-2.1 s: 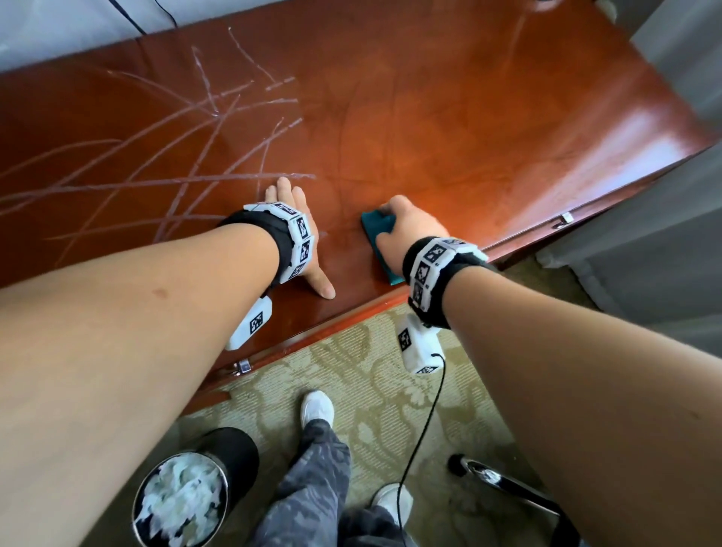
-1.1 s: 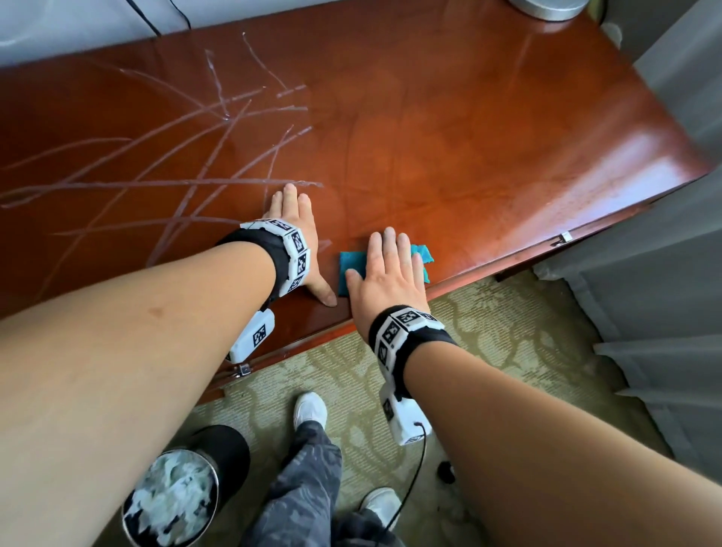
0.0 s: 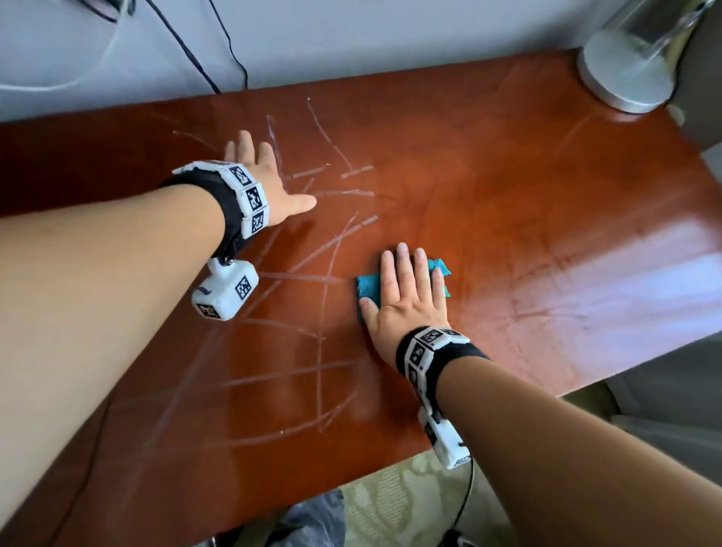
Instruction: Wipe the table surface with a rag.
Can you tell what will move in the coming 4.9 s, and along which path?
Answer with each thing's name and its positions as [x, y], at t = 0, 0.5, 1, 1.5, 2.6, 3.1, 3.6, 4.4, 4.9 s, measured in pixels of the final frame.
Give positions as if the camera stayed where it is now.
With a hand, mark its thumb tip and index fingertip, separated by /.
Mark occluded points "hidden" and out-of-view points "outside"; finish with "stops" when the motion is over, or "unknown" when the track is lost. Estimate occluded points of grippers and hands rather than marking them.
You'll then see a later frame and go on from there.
teal rag: [403, 284] [381, 211] [345, 134] [293, 90] [306, 109] [277, 102] [279, 140] [302, 163] [248, 92]
left hand: [311, 203]/[261, 140] [282, 126]/[226, 109] [266, 124]/[232, 91] [267, 120]/[231, 88] [268, 121]/[233, 89] [270, 120]/[234, 88] [256, 135]/[238, 102] [248, 150]/[234, 112] [249, 152]/[235, 113]
right hand: [365, 296]/[392, 251] [349, 223]/[371, 183] [316, 151]/[327, 113] [287, 87]/[299, 81] [305, 103]/[311, 101] [283, 102]/[288, 97] [281, 142]/[291, 138] [303, 174]/[278, 152] [274, 98]/[251, 90]

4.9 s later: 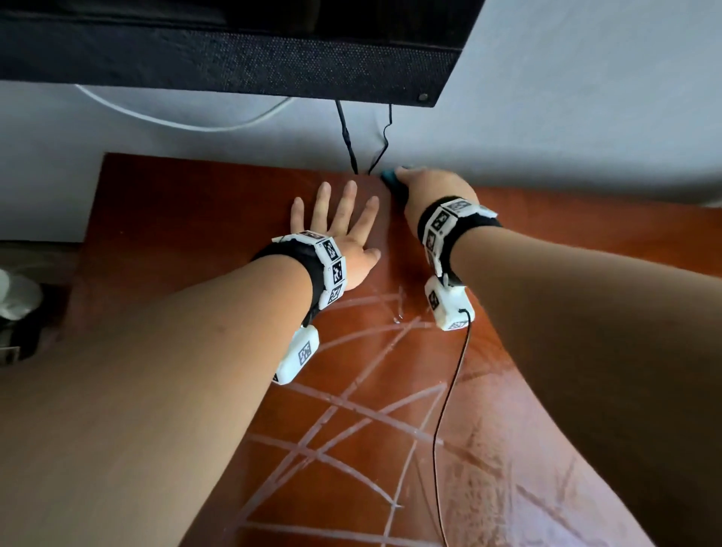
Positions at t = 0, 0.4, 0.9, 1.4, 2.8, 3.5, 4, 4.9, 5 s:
teal rag: [394, 182] [420, 222] [433, 334] [432, 492] [454, 532] outside [382, 444] [401, 203] [398, 187]
left hand: [375, 248]/[372, 200] [378, 248]/[375, 198] [388, 269]/[368, 219] [382, 498]/[355, 385] [348, 539]/[325, 413] [330, 525]/[309, 442] [294, 325]/[267, 275] [312, 234]/[245, 175] [313, 234]/[245, 175]
right hand: [421, 199]/[395, 177] [435, 256]/[410, 209] [431, 368]/[411, 308] [413, 535]/[404, 453] outside/[423, 485] outside [313, 473]/[354, 407] [353, 234]/[378, 187] [353, 217]/[376, 169]

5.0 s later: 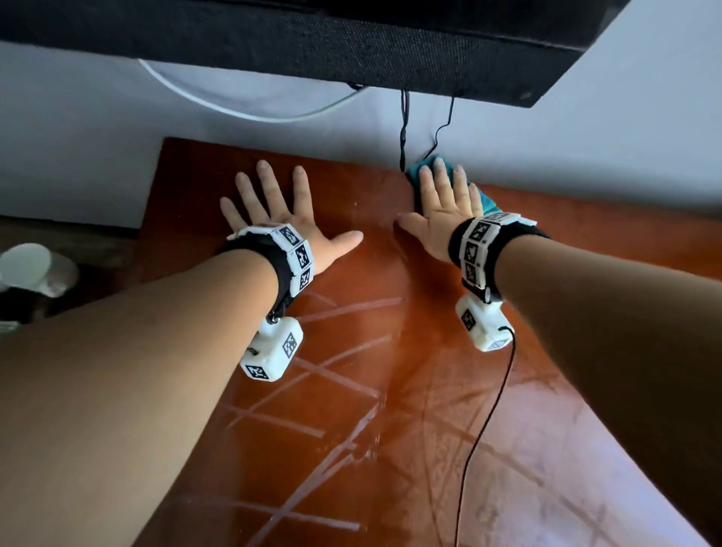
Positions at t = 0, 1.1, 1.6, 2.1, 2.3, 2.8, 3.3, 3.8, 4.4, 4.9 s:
teal rag: [447, 189] [426, 214] [424, 182] [423, 334] [413, 392] outside outside outside outside [343, 502]
left hand: [362, 231]/[297, 168] [364, 233]/[299, 171] [364, 231]/[297, 169] [350, 230]/[299, 178] [337, 267]/[288, 210] outside/[261, 466] outside/[258, 532] outside/[259, 518] outside/[261, 508] [265, 374]/[224, 298]
right hand: [400, 216]/[424, 170] [399, 230]/[418, 188] [377, 202]/[408, 159] [353, 357]/[392, 298] [337, 418]/[383, 351] outside/[348, 521] outside outside/[426, 525] outside [261, 510]/[320, 443]

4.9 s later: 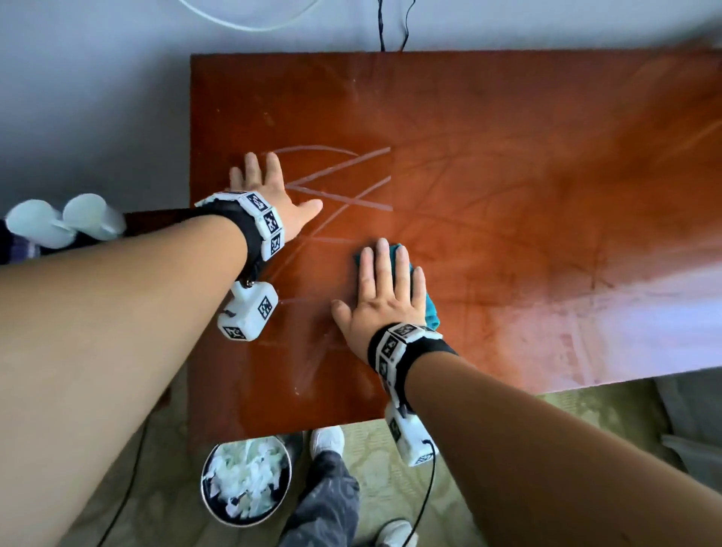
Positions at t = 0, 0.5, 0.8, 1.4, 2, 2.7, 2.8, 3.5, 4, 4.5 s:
teal rag: [397, 283] [390, 210] [388, 172] [364, 86] [372, 99] [383, 116] [379, 136] [338, 59] [330, 47] [342, 115]
left hand: [317, 202]/[272, 154] [311, 115]/[271, 108] [307, 97]/[272, 87] [295, 87]/[260, 60] [295, 87]/[260, 63] [298, 87]/[265, 63] [295, 89]/[264, 64] [290, 107]/[267, 71] [289, 106]/[265, 72] [270, 102]/[250, 74]
right hand: [337, 299]/[370, 249] [330, 226]/[363, 183] [332, 194]/[359, 151] [331, 126]/[331, 79] [332, 55]/[338, 40] [324, 150]/[351, 102] [319, 175]/[344, 124] [294, 84]/[308, 54] [279, 65]/[309, 43] [285, 133]/[311, 105]

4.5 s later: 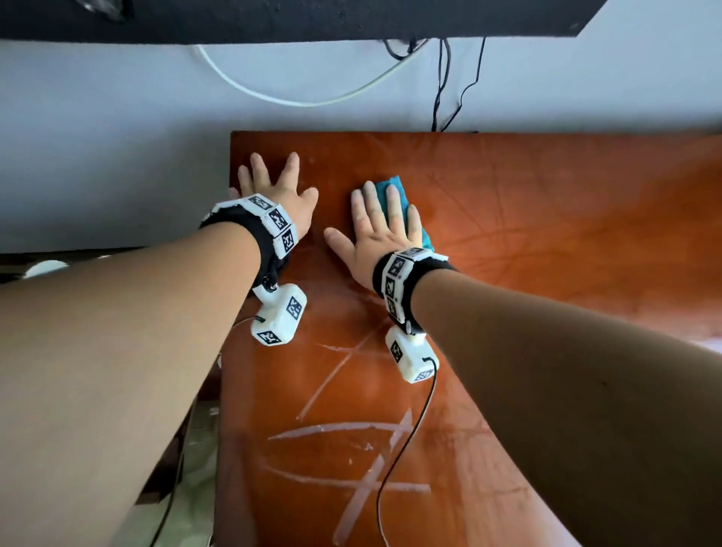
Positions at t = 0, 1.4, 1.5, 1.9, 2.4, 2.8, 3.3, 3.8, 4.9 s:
teal rag: [393, 210] [461, 530] [477, 516] [491, 477] [439, 505] [410, 510] [347, 528] [336, 427] [332, 220]
left hand: [313, 191]/[293, 156] outside/[285, 436] outside/[285, 436] outside/[284, 437] outside/[286, 438] outside/[287, 439] [270, 518]/[237, 428] [269, 379]/[245, 323] [276, 212]/[265, 171]
right hand: [330, 230]/[357, 193] outside/[406, 488] outside/[424, 474] [419, 489]/[452, 428] [396, 526]/[444, 464] outside/[404, 465] outside/[331, 489] [269, 469]/[323, 397] [282, 252]/[318, 205]

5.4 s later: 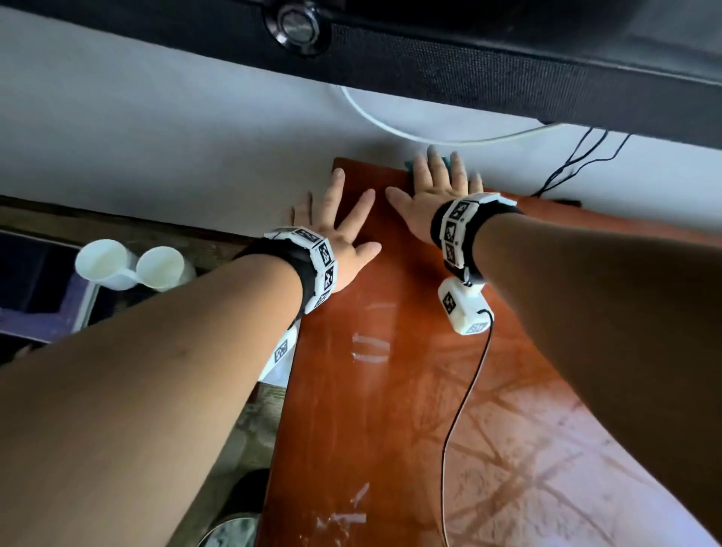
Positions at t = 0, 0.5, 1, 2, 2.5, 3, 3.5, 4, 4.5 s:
teal rag: [432, 171] [431, 167] [422, 349] [419, 168] [393, 289] [358, 405] outside outside outside
left hand: [375, 246]/[370, 194] [373, 247]/[371, 196] [375, 247]/[369, 198] [376, 248]/[373, 198] [356, 272]/[370, 220] [332, 354]/[338, 286] [311, 477]/[309, 400] [294, 530]/[294, 454] [275, 524]/[297, 453]
right hand: [390, 191]/[418, 156] [392, 185]/[418, 150] [354, 375]/[404, 324] [369, 180]/[404, 154] [328, 290]/[381, 264] [271, 404]/[351, 366] outside/[338, 510] outside outside

